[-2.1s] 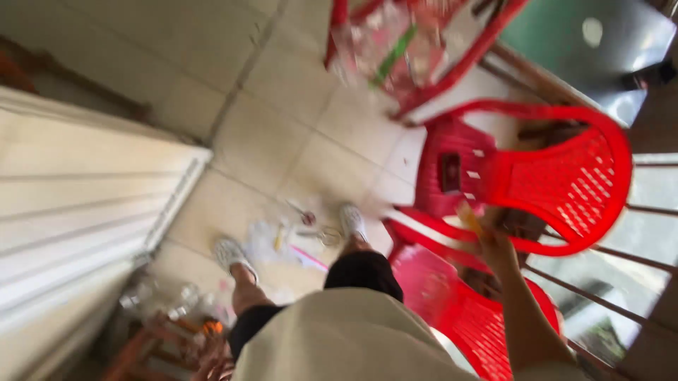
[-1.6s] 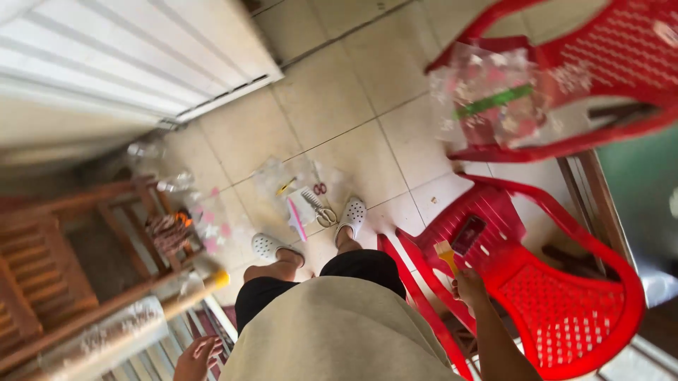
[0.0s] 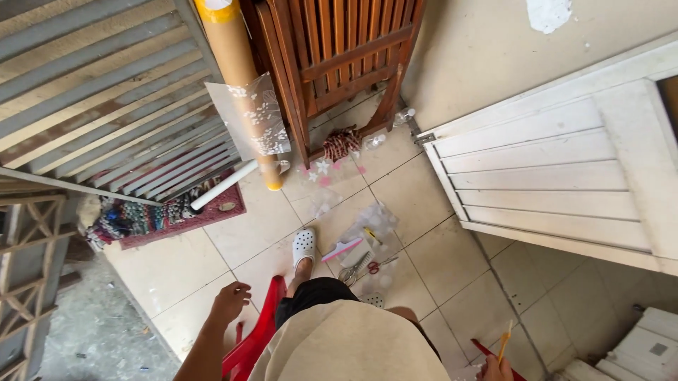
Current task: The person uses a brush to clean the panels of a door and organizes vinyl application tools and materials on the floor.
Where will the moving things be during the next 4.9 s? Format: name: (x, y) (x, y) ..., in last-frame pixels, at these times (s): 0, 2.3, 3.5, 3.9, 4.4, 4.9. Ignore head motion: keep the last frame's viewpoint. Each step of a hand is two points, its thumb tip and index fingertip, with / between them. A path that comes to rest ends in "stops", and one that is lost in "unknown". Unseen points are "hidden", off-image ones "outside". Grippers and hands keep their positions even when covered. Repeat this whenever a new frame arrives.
yellow brush with white bristles: (504, 341) (130, 267) outside outside outside outside
clear plastic water bottle: (375, 142) (226, 220) outside outside outside outside
left hand: (244, 292)/(250, 291) (176, 305)/(166, 306) outside outside outside outside
right hand: (490, 356)/(487, 364) (138, 303)/(138, 285) outside outside outside outside

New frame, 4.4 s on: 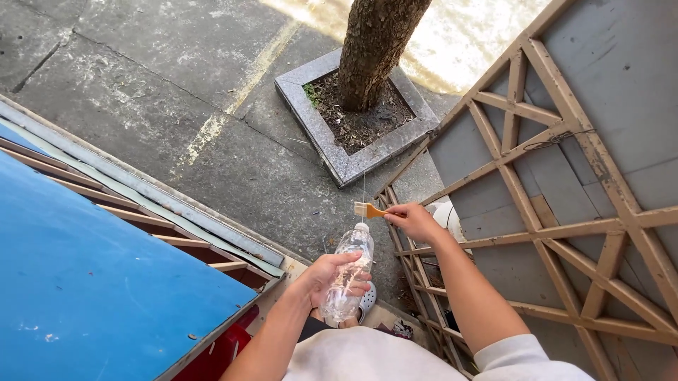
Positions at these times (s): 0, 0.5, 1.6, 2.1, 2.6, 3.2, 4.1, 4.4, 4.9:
yellow brush with white bristles: (372, 212) (372, 202) (372, 200) stops
clear plastic water bottle: (347, 275) (342, 274) (347, 268) (347, 262) (350, 262) (345, 258) (344, 255) stops
left hand: (359, 256)/(365, 273) (356, 251)/(359, 266) (359, 247)/(358, 260) (360, 244)/(358, 255) (363, 247)/(362, 257) (363, 245)/(362, 255) (357, 240)/(356, 250) (363, 238)/(360, 247) (364, 238)/(361, 247)
right hand: (387, 220)/(382, 218) (387, 213)/(381, 209) (388, 210)/(382, 207) stops

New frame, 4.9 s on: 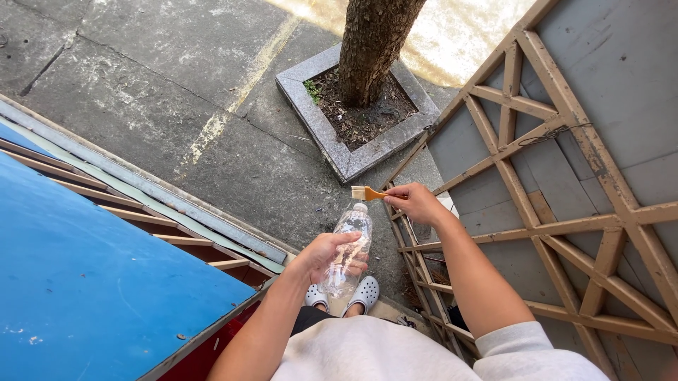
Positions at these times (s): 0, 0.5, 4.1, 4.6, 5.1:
yellow brush with white bristles: (371, 194) (371, 196) hidden hidden (240, 323)
clear plastic water bottle: (346, 252) (346, 251) outside outside outside
left hand: (361, 237)/(359, 245) (365, 238)/(363, 246) outside outside outside

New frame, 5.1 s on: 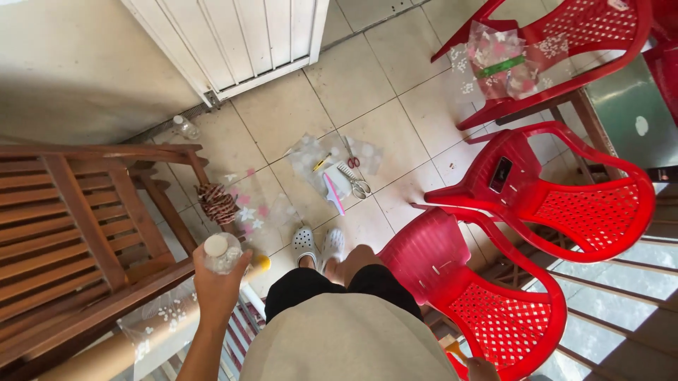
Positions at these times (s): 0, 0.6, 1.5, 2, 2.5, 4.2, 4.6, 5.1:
yellow brush with white bristles: (457, 352) (504, 247) (452, 110) (368, 158) (366, 150) (407, 108) (405, 104) (396, 107)
clear plastic water bottle: (222, 254) (223, 232) (337, 268) (281, 238) (263, 250) stops
left hand: (251, 255)/(214, 242) (241, 225)/(202, 224) (341, 258)/(314, 283) (286, 233)/(273, 246) (266, 243)/(255, 261) (358, 220)/(336, 208) (367, 168)/(367, 172) (359, 168)/(358, 172)
right hand: (468, 374)/(468, 364) (520, 259)/(513, 263) (468, 116)/(459, 119) (383, 164)/(379, 168) (380, 156)/(377, 162) (410, 122)/(404, 121) (406, 119)/(404, 116) (401, 123)/(398, 120)

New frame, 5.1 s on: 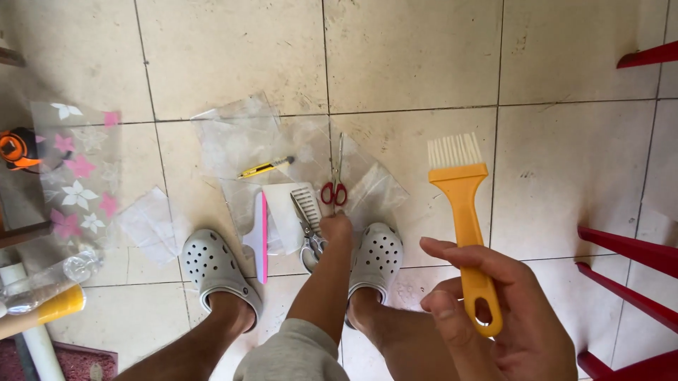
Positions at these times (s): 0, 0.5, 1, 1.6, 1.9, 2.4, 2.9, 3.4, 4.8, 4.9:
yellow brush with white bristles: (462, 201) (438, 211) (420, 244) (377, 210) (365, 201) (343, 255) (347, 297) (227, 339) outside outside
red-handled scissors: (336, 182) (336, 182) (336, 182) (336, 182) (336, 182) (336, 182) (336, 182) (336, 182) (328, 148) (332, 153)
translucent vinyl sheet with white spots: (357, 185) (305, 205) (140, 184) (187, 175) (203, 188) stops
left hand: (339, 213)/(335, 217) (278, 202)/(272, 190) (94, 179)/(91, 160) (237, 211)/(235, 194) (248, 209)/(245, 185) (169, 277)/(186, 237) outside outside outside/(9, 334) outside/(4, 338)
right hand: (443, 292)/(442, 256) (415, 289)/(409, 254) (387, 301)/(391, 278) (358, 276)/(361, 254) (343, 269)/(348, 244) (339, 338)/(327, 291) (343, 354)/(331, 317) (302, 366)/(312, 334) (311, 159)/(325, 160) (315, 171)/(334, 165)

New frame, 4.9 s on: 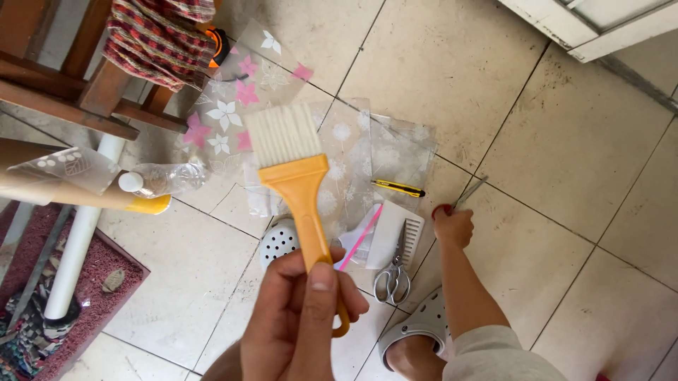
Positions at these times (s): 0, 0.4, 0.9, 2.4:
yellow brush with white bristles: (301, 199) (435, 214) (472, 358) (387, 192)
red-handled scissors: (457, 204) (462, 233) outside (566, 323)
left hand: (324, 269)/(343, 260) (407, 294)/(436, 283) outside/(436, 369) (383, 251)/(393, 241)
right hand: (438, 212)/(456, 216) (460, 238)/(451, 240) outside (559, 322)/(558, 314)

